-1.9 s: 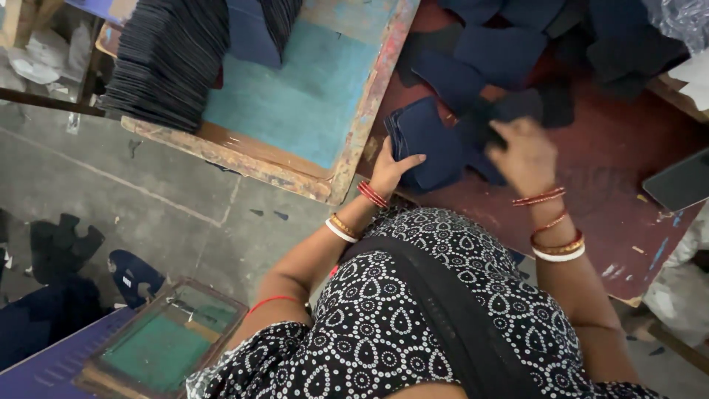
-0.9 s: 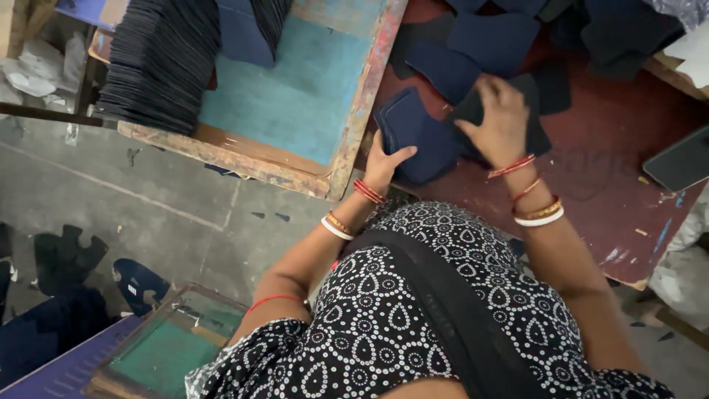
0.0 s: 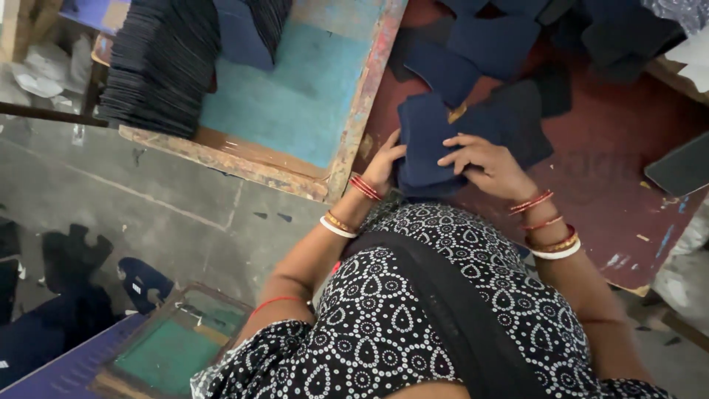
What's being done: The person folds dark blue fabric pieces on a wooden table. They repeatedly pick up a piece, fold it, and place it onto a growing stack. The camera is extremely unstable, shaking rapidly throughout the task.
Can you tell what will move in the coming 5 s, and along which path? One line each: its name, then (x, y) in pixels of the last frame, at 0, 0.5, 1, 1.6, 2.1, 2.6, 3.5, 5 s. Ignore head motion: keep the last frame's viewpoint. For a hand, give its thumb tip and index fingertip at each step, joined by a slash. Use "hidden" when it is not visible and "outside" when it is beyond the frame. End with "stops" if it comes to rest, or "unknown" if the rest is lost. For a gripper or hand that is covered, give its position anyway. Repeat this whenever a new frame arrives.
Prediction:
stack of navy fabric pieces: (429, 146) (407, 133) (434, 152) (420, 139) (425, 137) (425, 137) (418, 131) (433, 136)
navy fabric piece: (493, 120) (482, 126) (438, 138) hidden hidden hidden hidden hidden
navy fabric piece with black backing: hidden (520, 107) (520, 107) (490, 118) hidden hidden hidden hidden
navy fabric piece: hidden hidden hidden hidden hidden hidden (507, 104) (526, 110)
left hand: (410, 144)/(416, 127) (407, 141)/(387, 116) (420, 143)/(425, 131) (414, 143)/(404, 124) (418, 145)/(406, 125) (418, 144)/(404, 124) (411, 136)/(396, 118) (424, 145)/(408, 121)
right hand: (468, 167)/(464, 168) (480, 162)/(491, 123) (477, 153)/(461, 163) (510, 132)/(497, 123) (506, 118)/(517, 86) (508, 113)/(546, 92) (516, 129)/(524, 109) (530, 118)/(555, 98)

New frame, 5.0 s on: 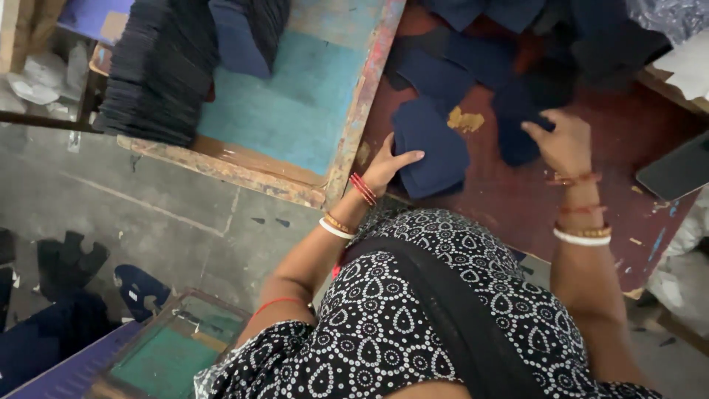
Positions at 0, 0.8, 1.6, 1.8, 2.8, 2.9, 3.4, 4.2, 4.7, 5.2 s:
stack of navy fabric pieces: (430, 147) (435, 151) (471, 146) (497, 138) (494, 126) (504, 115) (495, 106) (488, 134) (333, 121) (231, 75)
left hand: (421, 157)/(405, 133) (429, 155)/(403, 128) (457, 155)/(434, 108) (478, 161)/(462, 94) (500, 160)/(478, 82) (500, 159)/(476, 80) (504, 147)/(470, 71) (473, 168)/(463, 101) (332, 173)/(293, 110) (243, 102)/(185, 63)
right hand: (522, 130)/(546, 111) (530, 119)/(519, 79) (475, 161)/(498, 105) (493, 165)/(538, 95) (509, 127)/(525, 72) (512, 125)/(516, 75) (510, 141)/(524, 78) (489, 178)/(502, 109) (350, 163)/(352, 102) (253, 105)/(261, 56)

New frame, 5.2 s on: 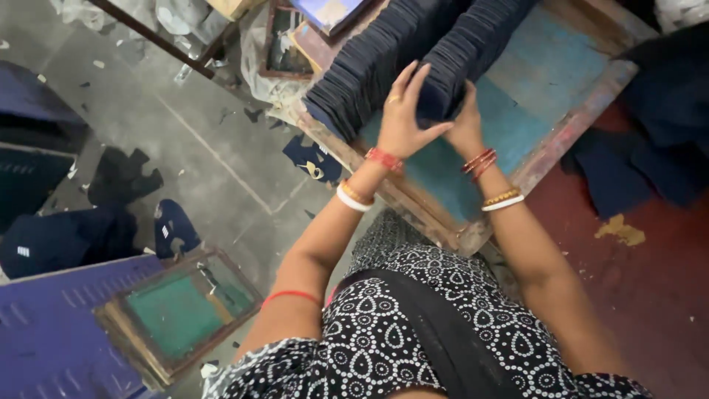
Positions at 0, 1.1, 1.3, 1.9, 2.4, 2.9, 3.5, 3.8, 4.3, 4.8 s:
stack of navy fabric pieces: (441, 89) (444, 99) (446, 109) hidden hidden hidden hidden hidden hidden hidden
small stack of navy fabric pieces: hidden hidden hidden (567, 207) (541, 216) (589, 207) (620, 214) (605, 215) (611, 218) (589, 210)
black fabric piece: outside outside outside outside outside (675, 152) hidden hidden hidden hidden
navy fabric piece: hidden hidden hidden hidden hidden hidden hidden hidden (667, 232) (664, 260)
left hand: (450, 124)/(424, 66) (457, 113)/(436, 66) (488, 155)/(479, 124) (594, 214)/(574, 178) (544, 196)/(552, 175) (620, 218)/(602, 187) (628, 230)/(649, 194) (615, 231)/(629, 199) (619, 235)/(632, 202) (605, 230)/(609, 201)
right hand: (425, 118)/(462, 77) (670, 183)/(675, 164) (637, 220)/(672, 184) (588, 248)/(591, 241) (627, 195)/(640, 169) (615, 150)/(650, 125) (692, 202)/outside outside (672, 270)/(686, 231) (655, 279)/(673, 294)

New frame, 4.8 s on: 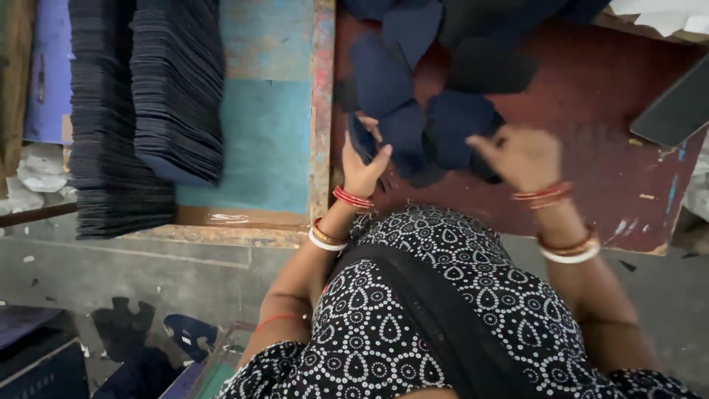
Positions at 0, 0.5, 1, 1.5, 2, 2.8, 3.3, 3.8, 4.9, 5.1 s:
small stack of navy fabric pieces: (363, 140) (373, 138) (420, 176) (400, 139) (379, 119) (457, 134) (376, 92) (363, 109) (335, 116) (368, 112)
navy fabric piece: (460, 124) (450, 104) (477, 88) (473, 81) (465, 130) (490, 126) hidden hidden hidden hidden
navy fabric piece: (380, 73) (380, 73) (380, 73) (380, 73) (380, 73) (380, 73) (380, 73) (380, 73) (423, 87) (376, 112)
left hand: (387, 145)/(371, 121) (396, 134)/(378, 108) (438, 175)/(431, 134) (423, 147)/(415, 106) (405, 114)/(404, 85) (467, 149)/(461, 90) (402, 97)/(368, 54) (389, 104)/(359, 65) (363, 123)/(325, 80) (399, 125)/(363, 80)
right hand: (473, 141)/(500, 139) (436, 136)/(467, 122) (459, 162)/(448, 152) (495, 80)/(540, 64) (486, 118)/(491, 101) (478, 114)/(492, 96) (439, 155)/(457, 130) (504, 164)/(531, 135) (426, 99)/(423, 86) (401, 136)/(398, 118)

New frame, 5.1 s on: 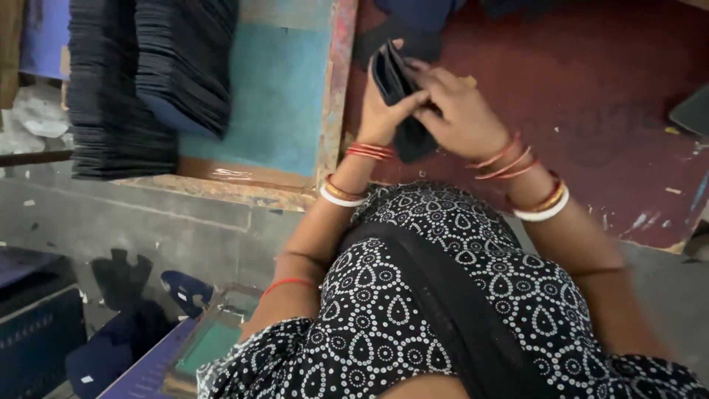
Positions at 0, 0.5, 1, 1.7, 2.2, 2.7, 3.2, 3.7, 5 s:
small stack of navy fabric pieces: (393, 78) (445, 118) (396, 100) (402, 110) (424, 120) (373, 107) (398, 104) (425, 111) (407, 86)
black fabric piece: (414, 139) (458, 108) hidden hidden hidden hidden hidden hidden hidden
black fabric piece: (393, 40) (393, 40) (393, 40) (393, 40) (393, 40) (406, 53) (405, 73) hidden hidden
navy fabric piece: hidden hidden (412, 25) (477, 29) (477, 29) (477, 29) (477, 29) (477, 29) (409, 77)
navy fabric piece: hidden hidden hidden outside (543, 48) (543, 48) (538, 54) (448, 108) hidden
left hand: (425, 95)/(392, 42) (447, 143)/(445, 89) (422, 110)/(391, 68) (424, 122)/(397, 79) (431, 138)/(429, 89) (384, 95)/(368, 80) (409, 96)/(405, 77) (426, 84)/(445, 77) (387, 82)/(410, 71)
right hand: (427, 107)/(426, 87) (447, 98)/(443, 90) (421, 64)/(425, 13) (506, 50)/(521, 16) (440, 105)/(432, 92) (427, 72)/(431, 51) (548, 48)/(599, 12) (446, 115)/(437, 110) (418, 103)/(429, 57)

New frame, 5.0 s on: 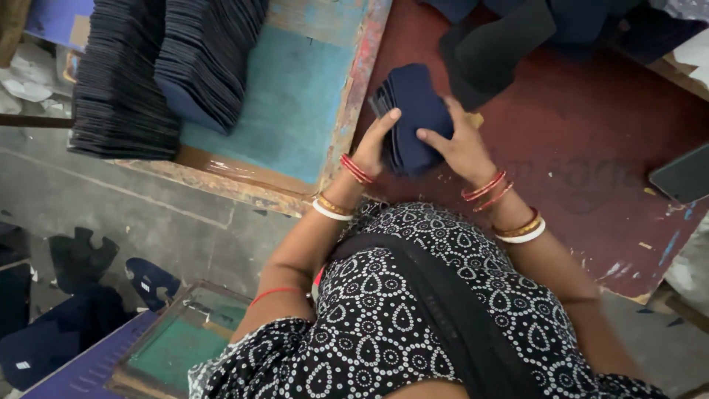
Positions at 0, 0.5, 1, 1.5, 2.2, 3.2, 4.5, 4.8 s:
small stack of navy fabric pieces: (413, 119) (412, 118) (411, 119) (395, 106) (409, 127) (390, 144) (390, 113) (404, 108)
black fabric piece: (504, 47) (485, 54) hidden hidden hidden hidden hidden hidden
black fabric piece: (465, 78) (464, 73) (463, 70) (402, 98) hidden hidden hidden hidden
navy fabric piece with black backing: hidden hidden hidden hidden hidden (470, 121) (410, 97) (415, 101)
left hand: (396, 111)/(417, 105) (400, 126)/(390, 97) (399, 127)/(386, 106) (385, 113)/(383, 105) (398, 130)/(381, 111) (371, 144)/(367, 115) (387, 129)/(367, 107) (399, 125)/(375, 102)
right hand: (421, 136)/(437, 95) (512, 65)/(523, 51) (462, 82)/(496, 61) (397, 140)/(399, 113) outside (494, 142)/(485, 110) (430, 106)/(460, 53) (433, 119)/(457, 90)

